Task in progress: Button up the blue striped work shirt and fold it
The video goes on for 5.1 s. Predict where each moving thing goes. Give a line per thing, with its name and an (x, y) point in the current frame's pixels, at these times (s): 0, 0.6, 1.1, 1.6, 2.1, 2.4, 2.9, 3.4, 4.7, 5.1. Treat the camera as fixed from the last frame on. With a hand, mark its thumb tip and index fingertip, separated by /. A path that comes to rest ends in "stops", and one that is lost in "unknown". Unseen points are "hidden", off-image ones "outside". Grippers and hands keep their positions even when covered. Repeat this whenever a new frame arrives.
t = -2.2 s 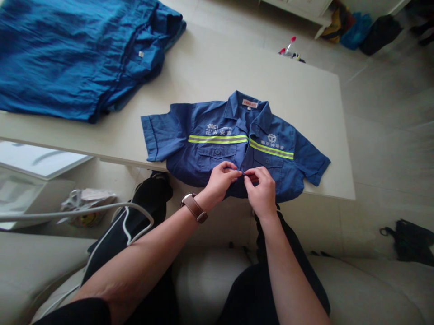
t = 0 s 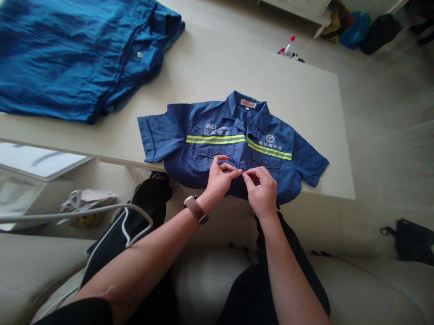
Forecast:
left hand: (243, 170)/(229, 160) (249, 181)/(243, 164) (241, 194)/(244, 188) (241, 180)/(245, 177) (240, 173)/(241, 174) (237, 173)/(240, 172) (238, 172)/(242, 173) (241, 172)/(244, 175) (240, 171)/(239, 170) (243, 173)/(242, 172)
right hand: (247, 174)/(244, 177) (249, 174)/(250, 177) (247, 168)/(257, 168) (249, 176)/(248, 173) (245, 178)/(242, 178) (244, 177)/(242, 177) (244, 176)/(244, 171) (249, 177)/(244, 171) (245, 174)/(243, 177) (246, 172)/(249, 175)

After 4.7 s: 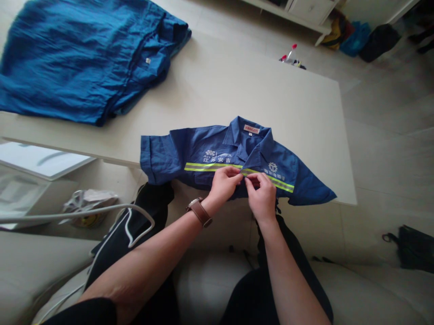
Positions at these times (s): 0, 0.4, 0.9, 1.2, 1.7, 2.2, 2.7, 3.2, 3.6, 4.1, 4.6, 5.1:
blue work shirt with reflective stripe: (241, 163) (239, 164) (240, 166) (240, 166) (240, 168) (242, 154) (249, 135) (244, 145) (247, 140) (249, 141) (250, 145) (246, 146)
left hand: (243, 175)/(242, 174) (245, 176)/(244, 176) (242, 172)/(242, 164) (243, 176)/(244, 169) (240, 177)/(238, 156) (237, 122)/(238, 112) (244, 80)/(245, 69) (220, 130)/(224, 115) (215, 135)/(220, 120) (210, 142)/(216, 128) (209, 148)/(212, 142) (197, 106)/(193, 90)
right hand: (247, 178)/(246, 180) (249, 176)/(251, 179) (250, 176)/(251, 179) (250, 176)/(251, 179) (258, 171)/(259, 167) (274, 137)/(278, 129) (280, 90)/(285, 84) (274, 155)/(274, 143) (277, 161)/(278, 148) (284, 162)/(283, 150) (287, 170)/(284, 170) (302, 142)/(304, 135)

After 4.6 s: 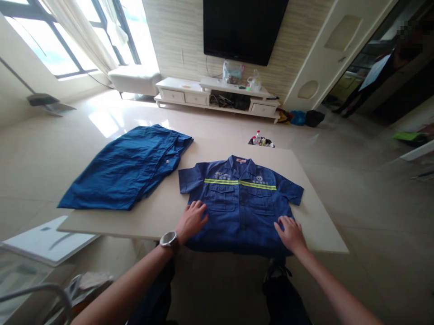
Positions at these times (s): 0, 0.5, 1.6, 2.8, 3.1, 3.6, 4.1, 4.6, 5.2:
left hand: (207, 215)/(210, 209) (197, 183)/(195, 172) (234, 174)/(233, 166) (236, 172)/(236, 165) (235, 172)/(235, 164) (236, 172)/(235, 164) (237, 172)/(237, 164) (177, 191)/(167, 188) (185, 187)/(182, 188)
right hand: (274, 224)/(274, 224) (281, 196)/(281, 189) (249, 176)/(250, 169) (251, 173)/(250, 167) (248, 173)/(246, 167) (248, 173)/(246, 166) (248, 173)/(246, 166) (308, 206)/(312, 210) (295, 196)/(295, 199)

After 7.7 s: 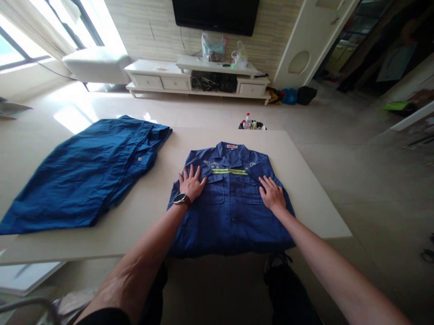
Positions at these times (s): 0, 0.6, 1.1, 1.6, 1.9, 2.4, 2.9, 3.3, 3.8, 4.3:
blue work shirt with reflective stripe: (231, 199) (231, 198) (230, 200) (232, 203) (228, 204) (230, 198) (230, 205) (230, 234) (233, 231) (232, 207)
left hand: (206, 177)/(199, 167) (206, 178)/(203, 167) (208, 165)/(204, 157) (196, 155)/(192, 147) (197, 145)/(192, 137) unknown
right hand: (261, 187)/(259, 178) (259, 188)/(258, 178) (258, 174)/(256, 166) (258, 159)/(261, 153) (254, 150)/(255, 144) (294, 249)/(291, 251) (308, 259)/(306, 247) outside/(362, 307) (384, 311)/(365, 285) (283, 173)/(282, 178)

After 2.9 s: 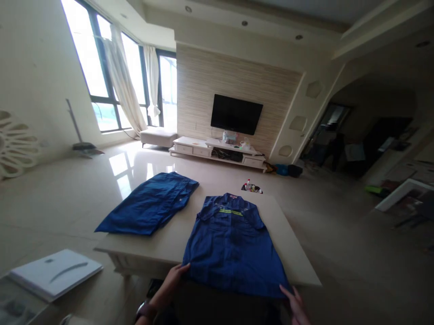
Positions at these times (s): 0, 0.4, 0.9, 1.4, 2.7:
blue work shirt with reflective stripe: (232, 244) (231, 260) (233, 258) (232, 250) (239, 240)
left hand: (194, 262)/(191, 266) (178, 285)/(176, 286) (177, 258)/(176, 258) (198, 209)/(201, 209) (218, 250)/(220, 238)
right hand: (282, 286)/(284, 281) (305, 310)/(300, 298) (301, 286)/(302, 285) (267, 222)/(268, 227) (230, 256)/(228, 245)

